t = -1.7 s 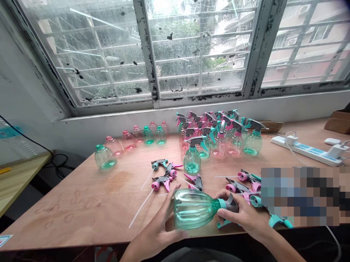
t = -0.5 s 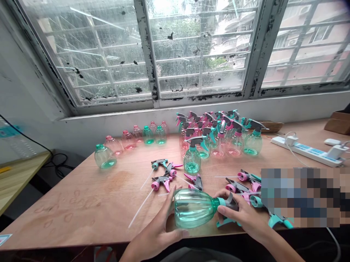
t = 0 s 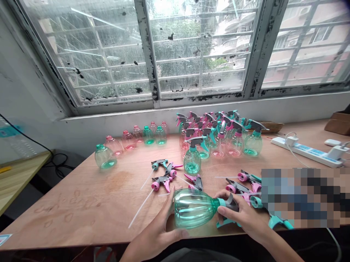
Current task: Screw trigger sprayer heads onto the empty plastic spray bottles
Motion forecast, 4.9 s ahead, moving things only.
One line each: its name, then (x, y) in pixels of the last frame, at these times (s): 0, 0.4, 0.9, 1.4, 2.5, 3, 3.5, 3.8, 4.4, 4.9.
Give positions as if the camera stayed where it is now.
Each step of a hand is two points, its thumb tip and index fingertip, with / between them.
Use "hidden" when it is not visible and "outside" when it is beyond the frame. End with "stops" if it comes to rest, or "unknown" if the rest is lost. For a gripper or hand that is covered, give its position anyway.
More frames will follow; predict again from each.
left hand: (185, 233)/(176, 187) (182, 231)/(173, 184) (184, 231)/(174, 184) (188, 239)/(175, 185) (182, 227)/(176, 186) (185, 233)/(177, 187) (184, 233)/(176, 185) (183, 234)/(176, 186) (185, 231)/(181, 191) (187, 233)/(179, 188)

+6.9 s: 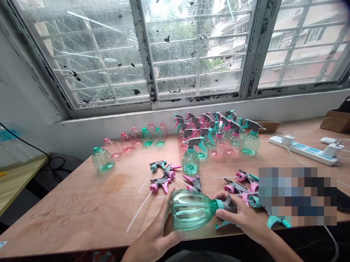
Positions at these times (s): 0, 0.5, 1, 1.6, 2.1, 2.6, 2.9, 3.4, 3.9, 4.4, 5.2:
left hand: (183, 232)/(173, 188) (181, 233)/(172, 187) (184, 234)/(172, 187) (183, 230)/(173, 187) (184, 230)/(173, 186) (184, 230)/(174, 187) (184, 230)/(174, 188) (185, 235)/(178, 191) (183, 238)/(177, 199) (182, 239)/(176, 192) (184, 238)/(175, 187)

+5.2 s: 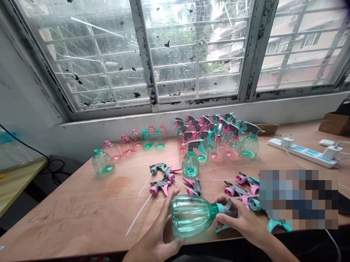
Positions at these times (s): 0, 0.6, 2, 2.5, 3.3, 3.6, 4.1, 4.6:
left hand: (184, 242)/(175, 190) (183, 237)/(176, 191) (182, 237)/(179, 194) (183, 241)/(178, 195) (182, 238)/(175, 194) (183, 238)/(174, 191) (180, 232)/(173, 191) (182, 239)/(173, 191)
right hand: (215, 214)/(213, 206) (215, 212)/(213, 206) (215, 210)/(214, 205) (216, 207)/(214, 202) (217, 209)/(216, 207) stops

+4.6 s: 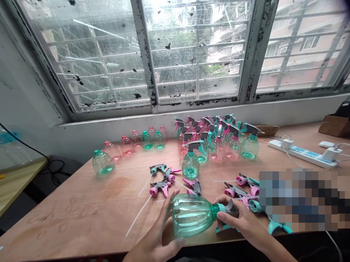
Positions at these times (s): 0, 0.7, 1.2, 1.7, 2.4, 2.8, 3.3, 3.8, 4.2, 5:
left hand: (182, 240)/(173, 192) (183, 238)/(178, 193) (181, 234)/(174, 192) (182, 238)/(174, 193) (183, 244)/(174, 192) (183, 243)/(176, 194) (182, 243)/(178, 202) (186, 247)/(179, 198) (186, 243)/(178, 192) (186, 254)/(178, 195)

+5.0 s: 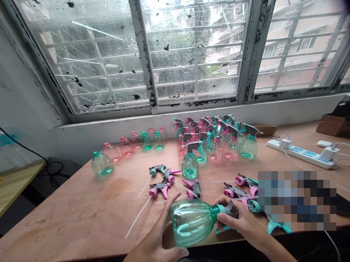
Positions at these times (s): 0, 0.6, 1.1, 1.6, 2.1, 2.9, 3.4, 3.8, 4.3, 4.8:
left hand: (186, 255)/(178, 196) (183, 243)/(175, 193) (185, 254)/(175, 194) (182, 243)/(176, 198) (185, 242)/(178, 195) (180, 233)/(174, 193) (184, 240)/(174, 191) (183, 241)/(172, 193) (183, 237)/(175, 193) (184, 243)/(174, 193)

